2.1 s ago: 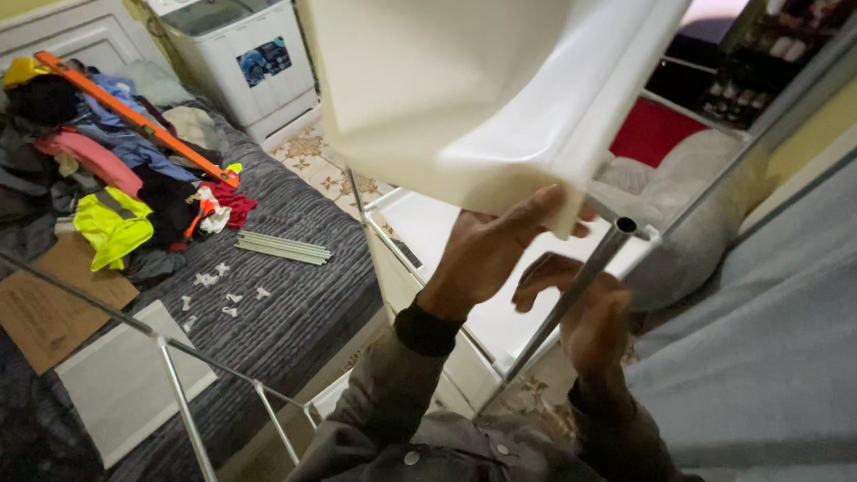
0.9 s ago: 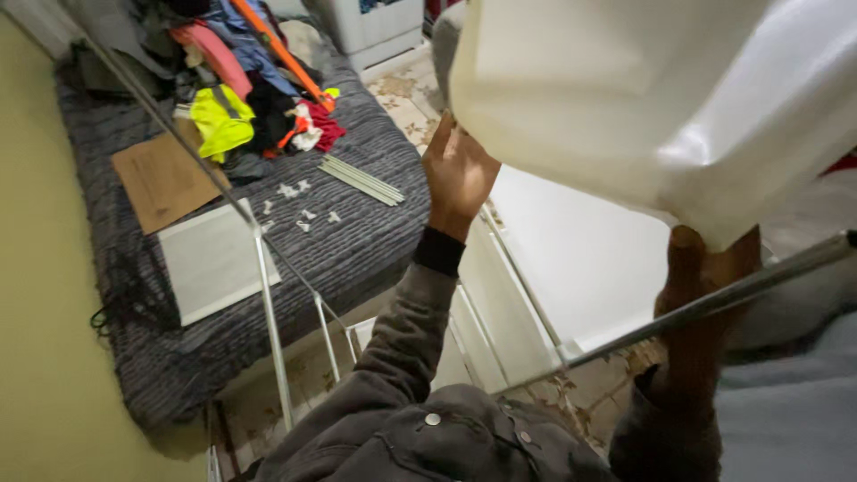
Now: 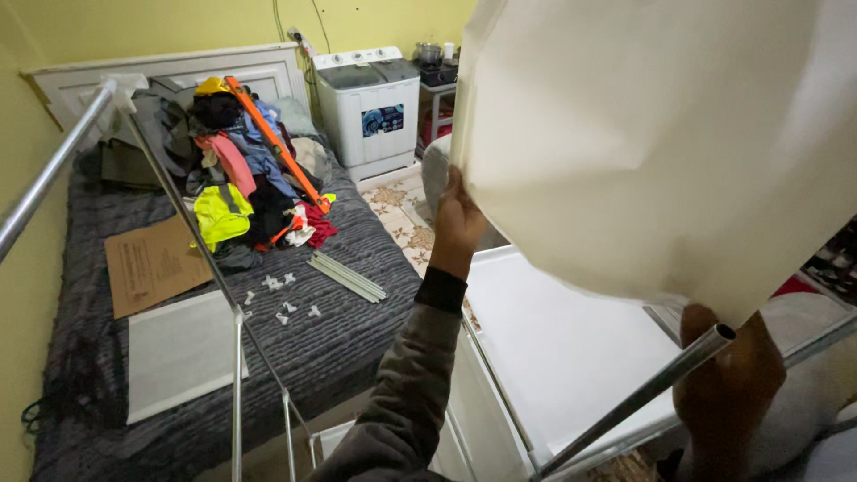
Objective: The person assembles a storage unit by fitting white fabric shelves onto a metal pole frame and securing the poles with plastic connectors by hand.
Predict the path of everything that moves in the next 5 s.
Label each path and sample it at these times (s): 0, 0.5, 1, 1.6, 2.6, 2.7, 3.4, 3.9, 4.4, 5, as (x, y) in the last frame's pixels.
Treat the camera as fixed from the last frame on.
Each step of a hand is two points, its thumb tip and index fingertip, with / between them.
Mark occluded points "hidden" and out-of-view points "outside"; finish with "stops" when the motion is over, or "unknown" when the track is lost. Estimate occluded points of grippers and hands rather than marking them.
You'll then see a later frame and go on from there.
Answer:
white fabric shelf panel: (656, 141) (665, 146) (643, 146) (616, 163) (633, 178) (630, 177) (637, 184) (624, 198) (625, 219) (597, 217)
left hand: (447, 170)/(467, 159) (449, 145)/(459, 139) (594, 256)/(614, 225) (628, 251)/(661, 242) (674, 236)/(715, 233) (672, 236)/(719, 226) (669, 251)/(726, 243) (643, 273)/(698, 275) (640, 307)/(672, 316) (513, 223)/(540, 220)
right hand: (705, 308)/(701, 324) (745, 267)/(743, 305) (762, 266)/(754, 229) (728, 379)/(668, 325) (693, 389)/(627, 378) (686, 390)/(626, 381) (685, 382)/(628, 376) (679, 384)/(627, 380) (684, 396)/(627, 381) (666, 399)/(658, 345)

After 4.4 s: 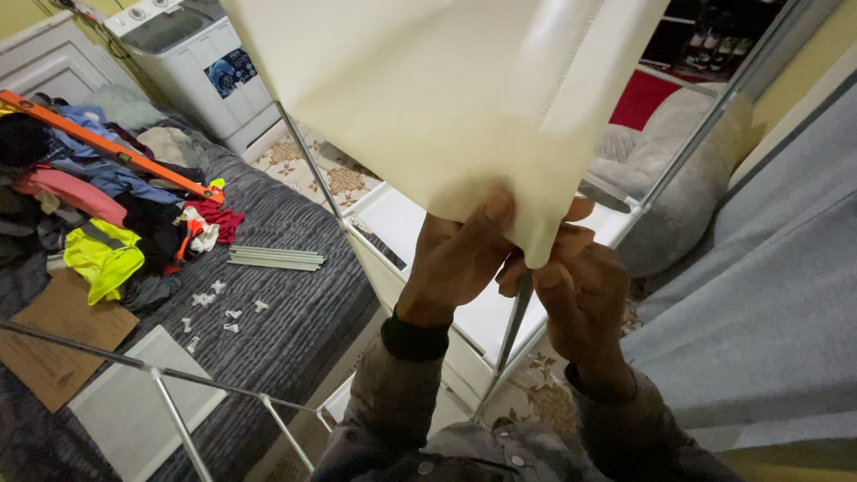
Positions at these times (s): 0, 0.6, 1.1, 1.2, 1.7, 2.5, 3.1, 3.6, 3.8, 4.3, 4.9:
white fabric shelf panel: (449, 100) (427, 108) (439, 99) (434, 100) (460, 101) (431, 83) (445, 77) (416, 144) (423, 174) stops
left hand: (492, 194)/(528, 187) (351, 151)/(376, 136) (292, 133)/(302, 112) (292, 133)/(301, 113) (311, 131)/(315, 110) (286, 136)/(292, 132) (432, 243)/(464, 224) (453, 258)/(468, 269) (441, 284)/(450, 303) (371, 338)/(388, 348) (260, 198)/(291, 187)
right hand: (552, 269)/(512, 268) (528, 287)/(519, 226) (513, 258)/(511, 240) (510, 256)/(511, 242) (510, 259)/(512, 252) (498, 258)/(515, 272) (499, 260)/(510, 256) (484, 307)/(500, 293) (518, 351)/(527, 337) (422, 403)/(426, 373) (371, 254)/(397, 200)

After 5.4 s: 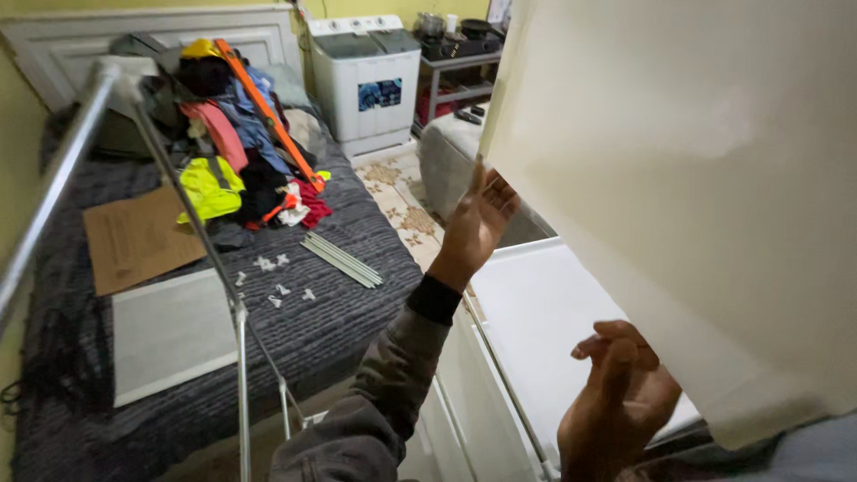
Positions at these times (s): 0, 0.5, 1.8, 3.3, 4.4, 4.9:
white fabric shelf panel: (696, 187) (658, 198) (698, 171) (702, 197) (548, 293) (549, 298)
left hand: (474, 166)/(501, 171) (465, 169)/(481, 157) (484, 191)/(501, 195) (470, 177)/(482, 187) (456, 259)/(463, 262) (459, 281)/(462, 273)
right hand: (625, 337)/(659, 315) (661, 374)/(605, 363) (624, 375)/(614, 349) (658, 415)/(679, 415) (556, 471)/outside outside

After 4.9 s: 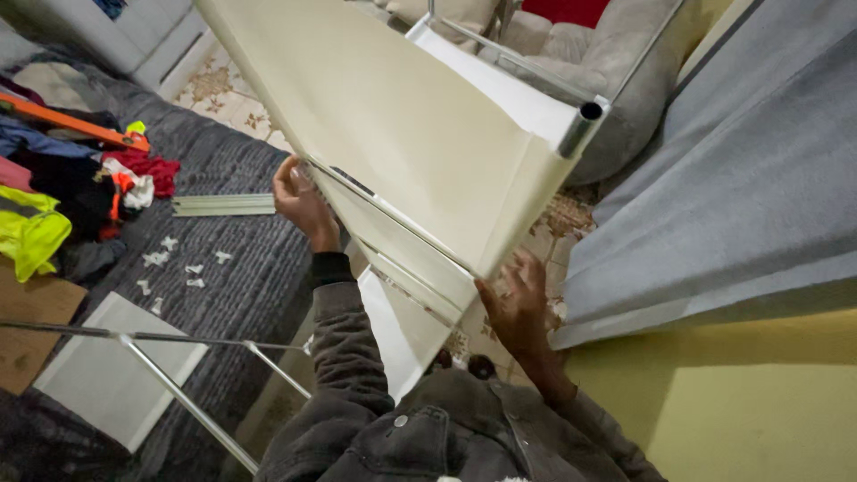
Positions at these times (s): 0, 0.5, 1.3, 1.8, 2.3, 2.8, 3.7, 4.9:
white fabric shelf panel: (395, 127) (360, 162) stops
left hand: (297, 168)/(296, 158) (382, 232)/(390, 225) (425, 425)/(445, 424) outside outside outside outside outside
right hand: (479, 281)/(499, 270) (510, 302)/(518, 300) (458, 401)/(465, 395) outside outside outside outside outside

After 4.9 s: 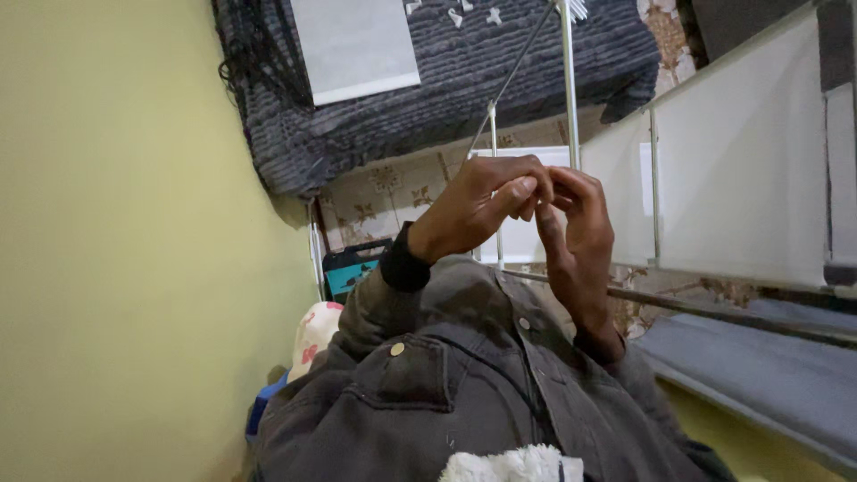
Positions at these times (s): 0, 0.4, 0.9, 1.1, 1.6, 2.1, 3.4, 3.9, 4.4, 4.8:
left hand: (529, 179)/(542, 201) (547, 138)/(553, 159) (523, 103)/(527, 115) (526, 93)/(531, 103) (535, 64)/(527, 76) (513, 111)/(505, 115) (501, 160)/(491, 162) (466, 95)/(478, 85) (448, 82)/(475, 84) (449, 95)/(479, 92)
right hand: (541, 205)/(553, 170) (536, 228)/(549, 204) (484, 179)/(501, 168) (483, 149)/(495, 145) (493, 122)/(498, 120) (486, 126)/(490, 139) (476, 178)/(480, 168) (464, 130)/(470, 118) (456, 103)/(466, 94) (463, 120)/(465, 110)

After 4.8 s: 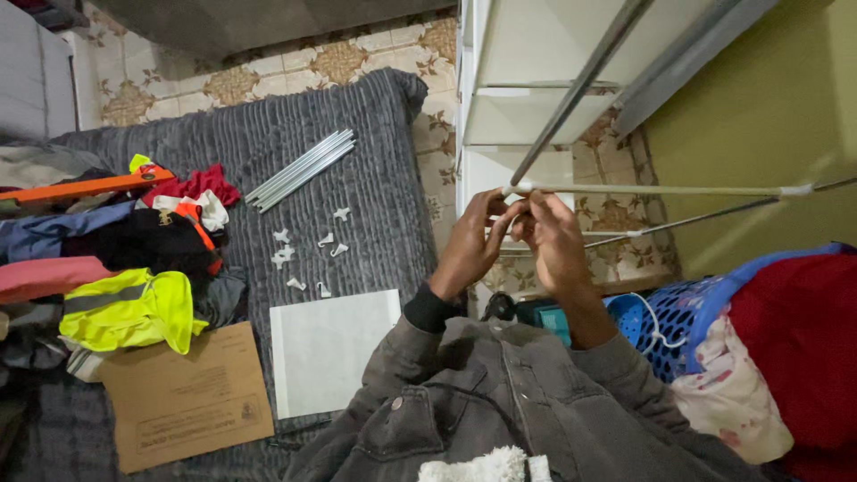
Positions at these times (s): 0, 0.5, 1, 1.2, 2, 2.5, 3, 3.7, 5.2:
white fabric shelf panel: (332, 352) (332, 352) (332, 352) (332, 352) (332, 352) (332, 352) (332, 352) (332, 352) (452, 202)
left hand: (507, 215)/(503, 187) (602, 216)/(611, 182) (588, 222)/(599, 193) (549, 222)/(556, 201) (445, 252)/(447, 237) (448, 265)/(445, 250) (505, 221)/(493, 216) (542, 248)/(515, 246) (493, 215)/(485, 210)
right hand: (538, 197)/(520, 199) (651, 190)/(633, 189) (631, 226)/(626, 219) (585, 235)/(579, 234) (468, 260)/(463, 260) (479, 273)/(474, 277) (523, 220)/(521, 225) (505, 189)/(482, 206) (474, 174)/(469, 190)

